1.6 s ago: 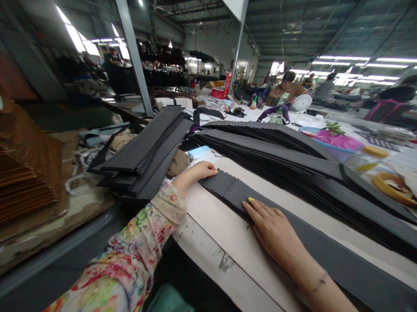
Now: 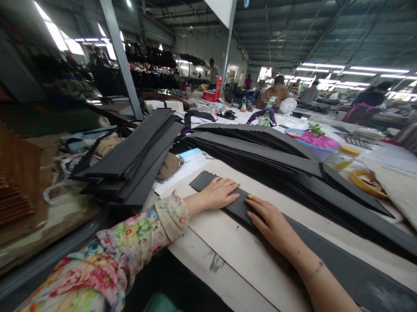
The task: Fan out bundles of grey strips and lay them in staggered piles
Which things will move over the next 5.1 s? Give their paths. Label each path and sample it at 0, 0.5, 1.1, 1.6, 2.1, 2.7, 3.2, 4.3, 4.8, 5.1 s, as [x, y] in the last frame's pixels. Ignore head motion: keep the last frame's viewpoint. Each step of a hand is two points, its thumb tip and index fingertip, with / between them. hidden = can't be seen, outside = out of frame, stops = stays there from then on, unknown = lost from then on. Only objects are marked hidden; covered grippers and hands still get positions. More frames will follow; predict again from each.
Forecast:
bundle of plain dark grey strips: [287, 231] [288, 232] [288, 232] [289, 235] [286, 236] [286, 236] [287, 238] [291, 242] [298, 239] [297, 233]
left hand: [240, 196]/[242, 187] [216, 165]/[221, 160] [226, 183]/[223, 183] [224, 183]/[223, 184] [224, 183]/[223, 184] [225, 185]/[222, 184] [236, 196]/[239, 196] [248, 221]/[252, 197] [253, 212]/[250, 196] [255, 202]/[249, 195]
right hand: [250, 213]/[245, 201] [255, 210]/[253, 198] [256, 208]/[258, 198] [260, 208]/[259, 200] [265, 203]/[266, 205] [266, 203]/[271, 212] [263, 204]/[261, 206] [266, 230]/[275, 223] [300, 230]/[309, 233] [295, 217]/[299, 229]

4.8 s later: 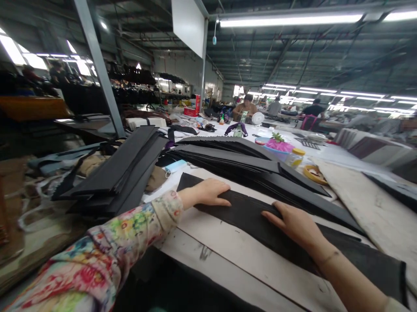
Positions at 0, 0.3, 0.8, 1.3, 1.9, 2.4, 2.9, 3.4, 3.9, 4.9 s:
bundle of plain dark grey strips: [264, 221] [264, 218] [263, 223] [266, 226] [260, 216] [263, 212] [250, 146] [239, 155] [237, 153] [231, 155]
left hand: [231, 206]/[228, 195] [232, 199]/[229, 194] [241, 229]/[237, 212] [238, 224]/[237, 212] [223, 201]/[228, 200] [212, 196]/[222, 194] [205, 141]/[215, 135] [204, 155]/[211, 149] [202, 153]/[209, 147] [210, 152]/[208, 147]
right hand: [265, 214]/[273, 216] [262, 205]/[267, 215] [259, 212]/[264, 212] [265, 231]/[253, 217] [271, 225]/[257, 206] [315, 247]/[301, 228] unknown

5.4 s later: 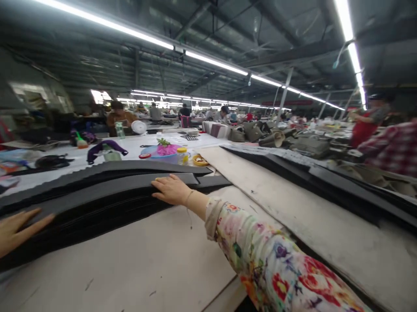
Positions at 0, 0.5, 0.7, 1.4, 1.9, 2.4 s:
bundle of plain dark grey strips: [114, 191] [148, 180] stops
right hand: [153, 198]/[151, 187] [282, 187]/[281, 180] [329, 194]/[330, 189] [333, 184]/[337, 183] [285, 176]/[289, 164] [283, 174]/[281, 164]

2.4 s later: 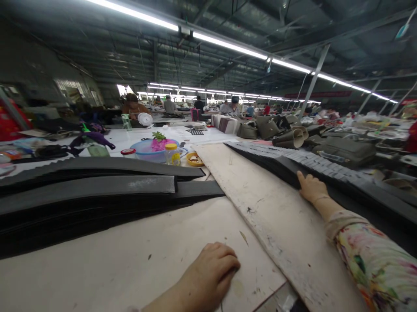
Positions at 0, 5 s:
left hand: [233, 272]/[242, 272] outside/[181, 266]

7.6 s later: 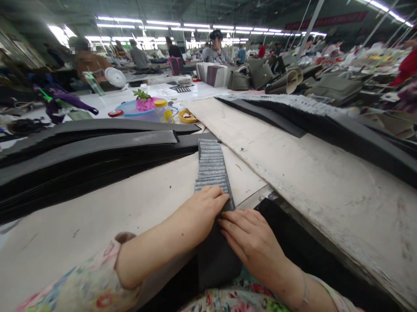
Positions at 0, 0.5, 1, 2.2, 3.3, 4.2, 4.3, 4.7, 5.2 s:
left hand: [218, 210]/[229, 204] [223, 218]/[233, 209] [219, 214]/[228, 207] [203, 213]/[208, 209] [192, 202]/[197, 199] [217, 199]/[230, 184] [218, 200]/[231, 187] [220, 199]/[228, 199] [222, 210]/[227, 209]
right hand: [228, 231]/[218, 224] [229, 229]/[217, 223] [230, 211]/[227, 197] [216, 215]/[208, 207] [215, 220]/[207, 206] [216, 223]/[208, 212] [216, 223]/[209, 213] [216, 223]/[209, 214] [218, 223]/[210, 216]

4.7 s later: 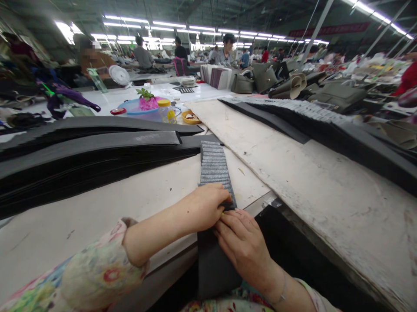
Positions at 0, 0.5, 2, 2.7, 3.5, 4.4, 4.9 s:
left hand: [223, 205]/[231, 205] [225, 217]/[230, 216] [206, 220]/[209, 213] [205, 223]/[202, 213] [186, 203]/[192, 198] [200, 203]/[200, 205] [217, 199]/[225, 190]
right hand: [218, 231]/[212, 221] [220, 230]/[213, 223] [216, 218]/[210, 212] [213, 218]/[200, 211] [217, 223]/[212, 209] [218, 224]/[213, 210] [220, 225]/[216, 215]

